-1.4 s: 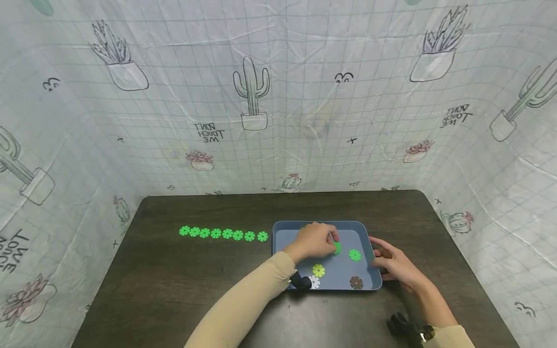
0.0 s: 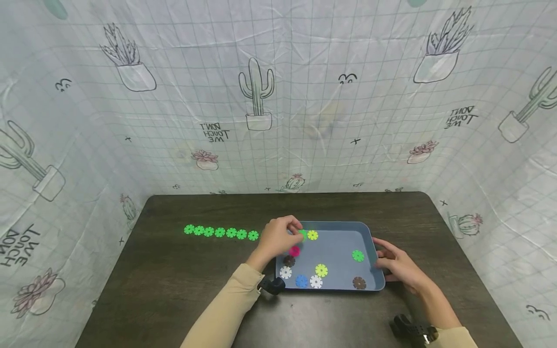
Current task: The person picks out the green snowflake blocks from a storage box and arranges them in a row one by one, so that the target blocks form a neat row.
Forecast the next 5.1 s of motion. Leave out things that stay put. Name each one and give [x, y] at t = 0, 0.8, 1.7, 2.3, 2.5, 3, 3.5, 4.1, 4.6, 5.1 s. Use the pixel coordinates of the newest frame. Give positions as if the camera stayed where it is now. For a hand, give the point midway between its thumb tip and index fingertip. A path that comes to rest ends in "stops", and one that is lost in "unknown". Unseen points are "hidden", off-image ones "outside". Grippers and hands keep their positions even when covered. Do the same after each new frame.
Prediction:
green snowflake block: [303, 235] [263, 230] [218, 223] [188, 228] [181, 229] stops
left hand: [310, 232] [271, 227] [226, 221] [195, 225] [188, 226] [183, 227] [183, 227] [204, 222] [231, 219] [276, 220]

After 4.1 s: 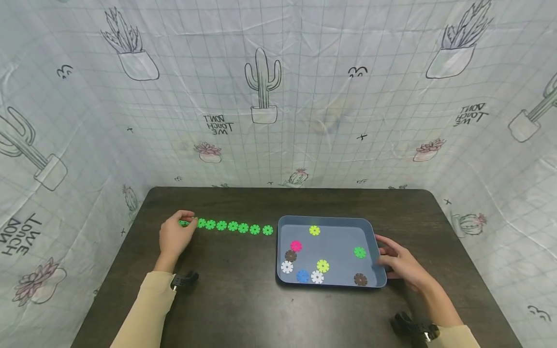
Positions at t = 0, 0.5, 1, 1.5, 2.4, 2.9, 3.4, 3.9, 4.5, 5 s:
green snowflake block: [359, 252] [359, 252] [359, 252] [359, 252] [359, 252] [359, 252] [360, 252] [355, 249] [337, 237] [313, 225]
left hand: [206, 216] [233, 214] [279, 216] [325, 222] [368, 244] [369, 253] [367, 251] [361, 244] [343, 234] [319, 223]

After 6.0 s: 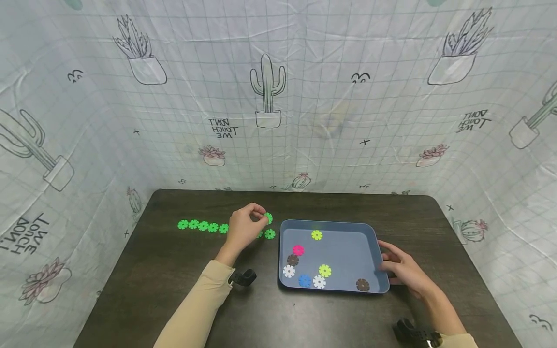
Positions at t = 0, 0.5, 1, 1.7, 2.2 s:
green snowflake block: [267, 218] [240, 215] [206, 217] [177, 221] [171, 223]
left hand: [275, 215] [248, 212] [214, 214] [184, 218] [177, 221]

